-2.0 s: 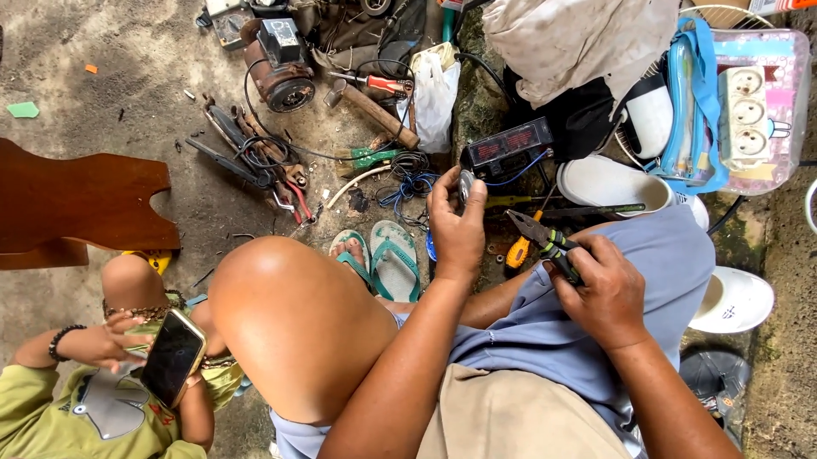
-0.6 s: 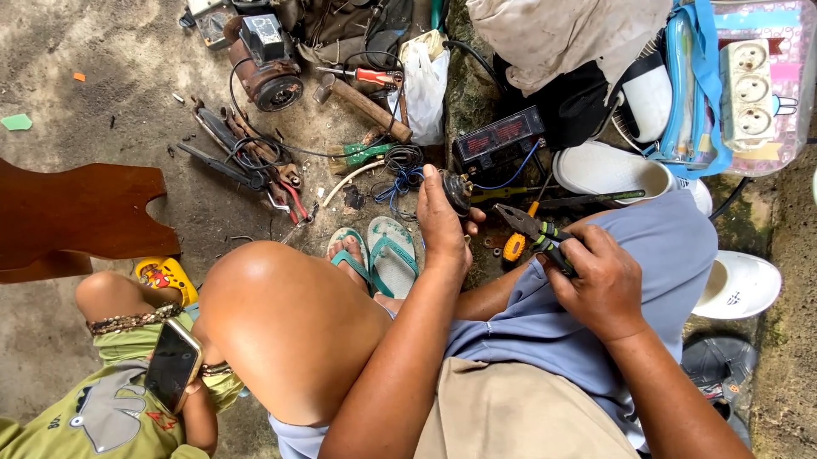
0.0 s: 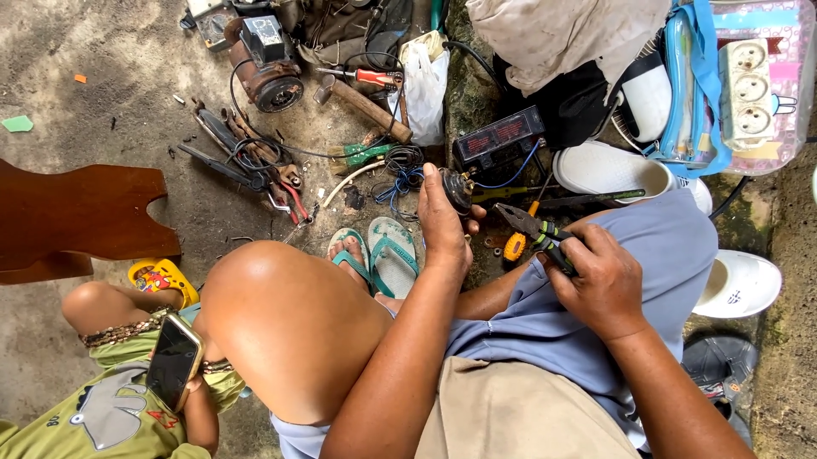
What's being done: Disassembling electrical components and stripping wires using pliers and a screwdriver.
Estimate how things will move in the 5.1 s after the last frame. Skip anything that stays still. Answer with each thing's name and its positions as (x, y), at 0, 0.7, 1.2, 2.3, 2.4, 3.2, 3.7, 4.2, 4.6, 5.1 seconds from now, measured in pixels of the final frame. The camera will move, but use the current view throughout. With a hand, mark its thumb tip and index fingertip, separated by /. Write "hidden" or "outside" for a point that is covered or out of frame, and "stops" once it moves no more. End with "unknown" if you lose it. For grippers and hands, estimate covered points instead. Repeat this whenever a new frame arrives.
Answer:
black and green pliers: (541, 233) (543, 233) (542, 232) (542, 233) (542, 233) (542, 231) (546, 217) (564, 205) (559, 203) (554, 201)
round black component with yellow terminals: (457, 190) (458, 189) (458, 189) (459, 189) (459, 189) (461, 186) (468, 193) (488, 196) stops
left hand: (424, 164)/(450, 179) (424, 164)/(450, 179) (425, 163)/(451, 180) (425, 162)/(452, 180) (426, 163)/(453, 180) (430, 166)/(456, 179) (442, 175)/(474, 169) (465, 189)/(496, 174) (473, 183)/(489, 183) (464, 181)/(485, 183)
right hand: (544, 254)/(565, 257) (545, 255)/(566, 257) (545, 255)/(566, 257) (545, 254)/(566, 258) (545, 254)/(566, 258) (547, 255)/(566, 256) (541, 247)/(557, 240) (579, 238)/(585, 215) (582, 231)/(587, 211) (580, 235)/(581, 207)

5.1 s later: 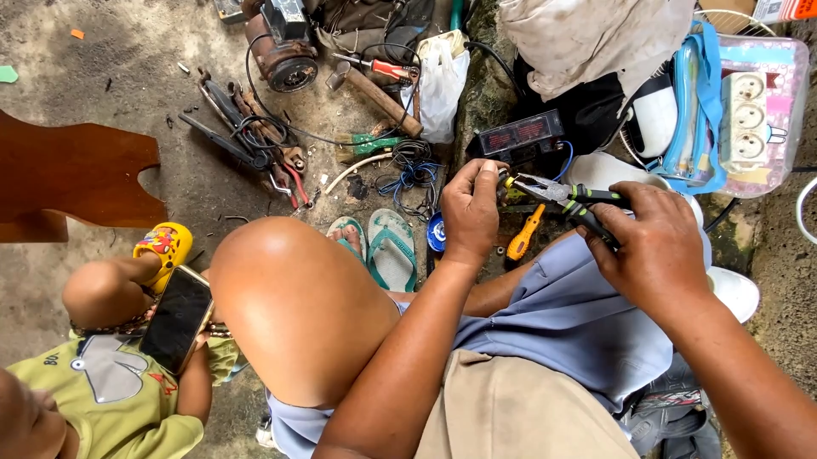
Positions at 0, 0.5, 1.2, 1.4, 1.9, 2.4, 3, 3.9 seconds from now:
black and green pliers: (569, 198) (568, 195) (566, 192) (571, 193) (575, 189) (581, 183) (566, 186) (561, 186)
left hand: (487, 168)/(506, 173) (484, 165)/(505, 173) (477, 165)/(497, 175) (479, 164)/(501, 177) (477, 166)/(496, 185) (488, 163)/(516, 180) (468, 169)/(499, 170) (466, 166)/(502, 165)
right hand: (591, 232)/(595, 206) (589, 227)/(598, 207) (586, 218)/(601, 207) (597, 215)/(614, 207) (601, 206)/(624, 205) (616, 199)/(628, 182) (585, 208)/(607, 210) (573, 216)/(579, 209)

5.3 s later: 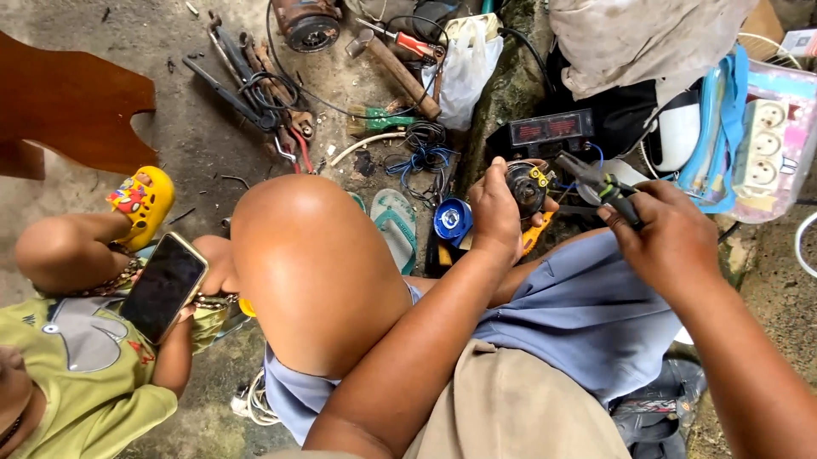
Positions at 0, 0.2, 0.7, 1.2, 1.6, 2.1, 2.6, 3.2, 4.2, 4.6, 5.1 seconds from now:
black and green pliers: (605, 187) (597, 191) (601, 188) (695, 160) (644, 228) (641, 221) (635, 221) (641, 213) (626, 185) (625, 188) hidden
round black component with yellow terminals: (526, 186) (524, 188) (529, 183) (500, 185) (498, 187) (495, 186) (492, 186) (495, 208) (490, 220) (501, 219) (501, 219)
left hand: (500, 163)/(536, 165) (497, 164)/(534, 164) (512, 165)/(541, 167) (472, 171)/(503, 166) (476, 168)/(502, 164) (476, 164)/(497, 161) (474, 168)/(496, 161) (487, 191)/(494, 186) (509, 236)/(486, 207) (494, 216)/(492, 163) (523, 169)/(524, 118)
right hand: (609, 214)/(629, 213) (605, 215)/(624, 213) (633, 215)/(648, 204) (686, 189)/(712, 198) (639, 247)/(659, 248) (636, 239)/(656, 243) (630, 238)/(651, 246) (636, 230)/(655, 237) (629, 214)/(648, 202) (625, 211)/(653, 209) (689, 135)/(729, 110)

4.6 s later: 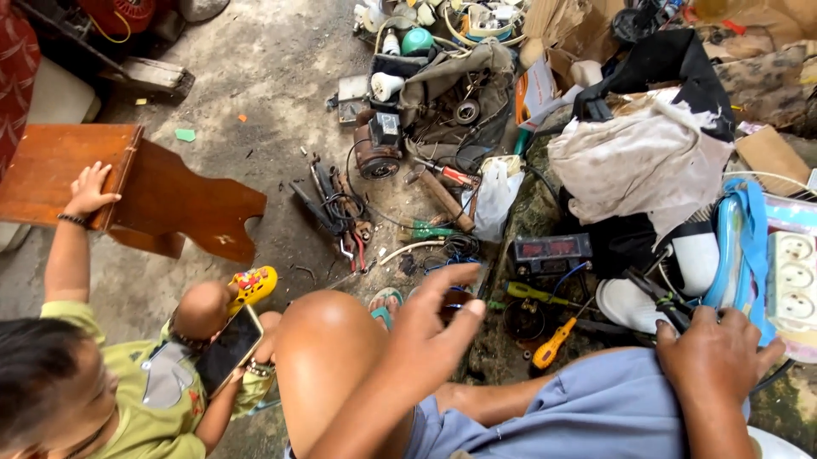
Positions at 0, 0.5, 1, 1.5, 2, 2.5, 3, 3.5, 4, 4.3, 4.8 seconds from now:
stained cardboard flap: (766, 89) (766, 89) (766, 89) (766, 89) (766, 89) (766, 89) (732, 32) (770, 23) (765, 5) outside outside
black plastic disc with post and wires: hidden outside outside outside outside outside outside outside (664, 8) outside (653, 16)
black plastic disc with post and wires: hidden (662, 25) (662, 25) (662, 25) (662, 25) (662, 25) (662, 25) (682, 44) (657, 52) (654, 51) (651, 50)
small tin can with yellow-green label: hidden (634, 50) (634, 50) (634, 50) (634, 50) (593, 71) (604, 61) stops
left hand: (474, 308)/(478, 269) (512, 275)/(517, 236) (481, 238)/(489, 224) (608, 64)/(609, 64) (601, 64)/(598, 70) (581, 84)/(564, 86) (655, 111)/(662, 86) (666, 106)/(665, 99) (649, 95)/(631, 91) (643, 76)/(636, 34) (671, 122)/(677, 119)
right hand: (665, 324)/(700, 325) (709, 253)/(744, 232) (695, 159)/(701, 147) (645, 148)/(670, 113) (646, 138)/(647, 140) (644, 153)/(646, 151) (645, 146)/(646, 142) stops

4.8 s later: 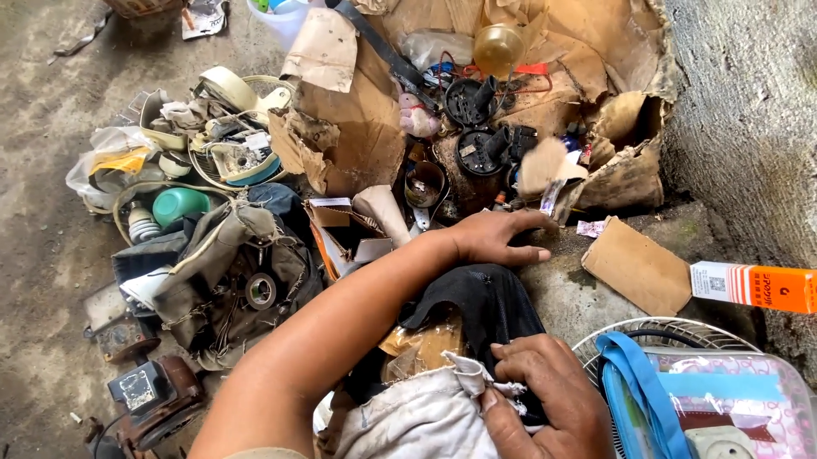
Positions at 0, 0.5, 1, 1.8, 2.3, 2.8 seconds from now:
stained cardboard flap: (619, 182) (619, 182) (583, 188) (598, 182) (594, 184) (576, 165)
long white and purple packet: (553, 194) hidden hidden (518, 202) (518, 203) (499, 150)
left hand: (540, 257)/(550, 232) (535, 259)/(551, 227) (553, 224)/(499, 234) (503, 208)/(503, 210) (495, 218)/(499, 205) (455, 158)/(458, 151)

